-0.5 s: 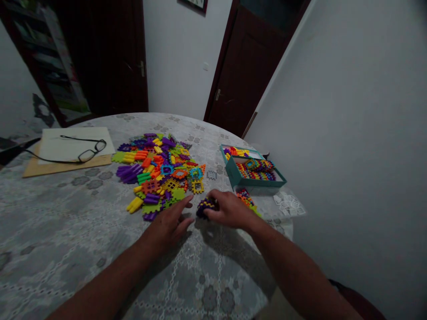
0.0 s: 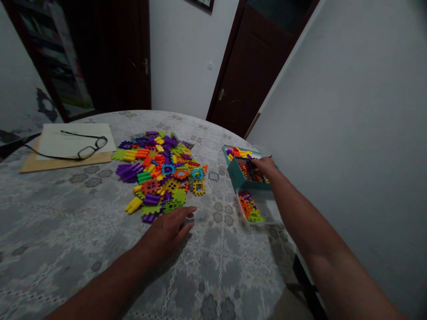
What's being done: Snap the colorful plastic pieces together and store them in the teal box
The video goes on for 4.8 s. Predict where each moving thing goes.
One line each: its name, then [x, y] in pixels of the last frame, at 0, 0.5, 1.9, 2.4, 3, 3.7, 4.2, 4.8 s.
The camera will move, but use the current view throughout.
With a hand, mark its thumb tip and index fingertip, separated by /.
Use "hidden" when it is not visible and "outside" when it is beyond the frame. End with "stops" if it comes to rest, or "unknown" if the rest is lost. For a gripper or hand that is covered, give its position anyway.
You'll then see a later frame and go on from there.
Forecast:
stack of lime green plastic plates: [177, 198] [177, 198] [177, 198] [177, 198] [195, 198] [199, 199] [196, 212] [198, 222]
left hand: [190, 223]/[197, 211] [191, 225]/[197, 217] [135, 184]/[133, 171] [163, 195]/[159, 185] [176, 187]/[181, 182] [187, 200]/[189, 196] [187, 213]/[188, 211] [188, 224]/[191, 224]

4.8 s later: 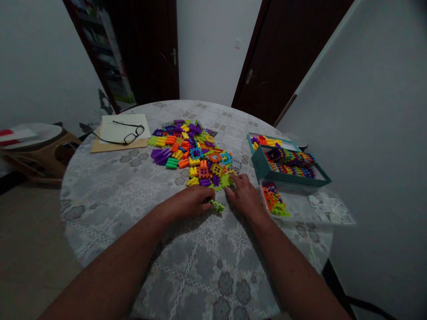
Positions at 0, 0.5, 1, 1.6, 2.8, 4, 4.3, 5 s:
left hand: [209, 206]/[211, 206] [210, 203]/[211, 205] [209, 202]/[216, 196] [209, 205]/[215, 200] [211, 203]/[212, 200] [211, 205]/[214, 204] stops
right hand: [228, 188]/[229, 179] [229, 198]/[226, 197] [227, 196]/[221, 189] [229, 204]/[216, 202] [224, 204]/[218, 198] [227, 197]/[217, 195] [223, 197]/[222, 194] [227, 204]/[228, 199]

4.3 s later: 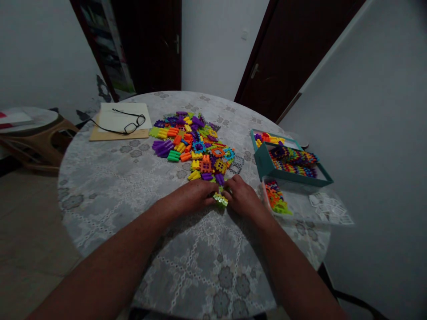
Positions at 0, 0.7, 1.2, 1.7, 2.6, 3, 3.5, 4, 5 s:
left hand: [213, 201]/[217, 201] [214, 200]/[217, 200] [213, 200]/[216, 199] [213, 198]/[218, 197] [213, 200]/[219, 197] [213, 199]/[219, 198] [213, 198]/[221, 193] [213, 199]/[218, 195] [215, 200]/[228, 189]
right hand: [224, 192]/[223, 189] [229, 200]/[230, 195] [230, 196]/[227, 193] [228, 198]/[224, 197] [238, 183]/[234, 179] [232, 191]/[221, 186] [225, 189]/[218, 188] [223, 211]/[219, 196] [222, 202]/[218, 189]

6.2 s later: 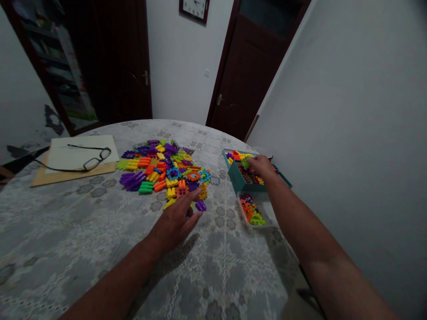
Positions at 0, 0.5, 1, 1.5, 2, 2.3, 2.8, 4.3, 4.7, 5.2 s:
purple ribbed tube piece: [201, 206] [201, 206] [201, 206] [201, 206] [201, 207] [201, 210] [197, 208] [208, 212] [205, 212] [208, 202]
purple ribbed tube piece: [182, 208] [182, 208] [182, 208] [182, 208] [186, 214] [188, 214] [186, 215] [192, 218] [197, 209] [202, 212]
left hand: [197, 212]/[201, 190] [197, 212]/[202, 195] [197, 211]/[203, 198] [180, 195]/[184, 192] [184, 207]/[184, 204] [187, 211]/[185, 206] [184, 209]/[184, 205] [188, 227]/[186, 226] [194, 216]/[189, 219] [173, 211]/[169, 206]
right hand: [248, 161]/[248, 165] [244, 165]/[250, 161] [246, 165]/[249, 159] [239, 165]/[237, 161] [201, 211]/[201, 205] [199, 215]/[198, 207] [195, 212]/[193, 208] [204, 202]/[205, 206] [203, 201]/[201, 204] [202, 203]/[206, 203]

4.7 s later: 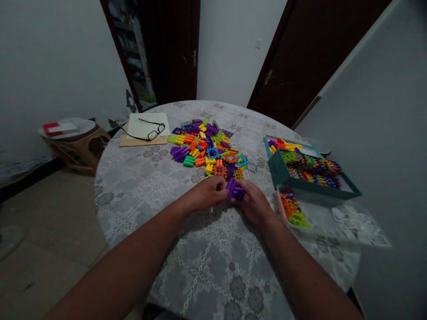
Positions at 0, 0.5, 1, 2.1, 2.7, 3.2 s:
purple ribbed tube piece: [240, 193] [244, 184] [245, 185] [238, 186] stops
purple ribbed tube piece: [232, 188] [236, 193] [222, 199] [235, 193] stops
yellow ribbed tube piece: [205, 180] [205, 181] [212, 184] [230, 206] [228, 197] [227, 190]
left hand: [228, 194]/[223, 195] [209, 185]/[206, 180] [216, 186]/[211, 185] [239, 196]/[240, 189] [235, 194]/[235, 192] [236, 192]/[237, 184]

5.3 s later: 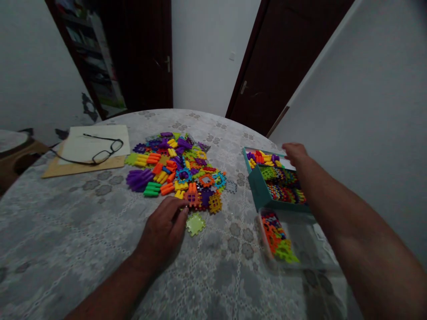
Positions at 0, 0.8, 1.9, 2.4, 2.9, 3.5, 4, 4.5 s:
purple square toothed plate: [206, 199] [206, 203] [201, 220] [202, 220] [202, 220] [199, 224] [204, 238] [205, 237]
yellow square lattice plate: [215, 204] hidden [215, 219] [207, 215] [203, 217] [201, 218] [203, 233] [204, 232]
left hand: [185, 208]/[190, 207] [191, 213]/[196, 210] [197, 223]/[198, 216] [197, 222]/[199, 219] [200, 223]/[202, 211] [198, 224]/[201, 217] [202, 240]/[200, 240] [199, 239]/[200, 237]
right hand: [278, 144]/[279, 145] [211, 211]/[209, 194] [215, 219]/[210, 205] [216, 226]/[203, 210] [215, 229]/[198, 215] [210, 226]/[203, 217] [218, 210]/[211, 198] [224, 213]/[222, 214]

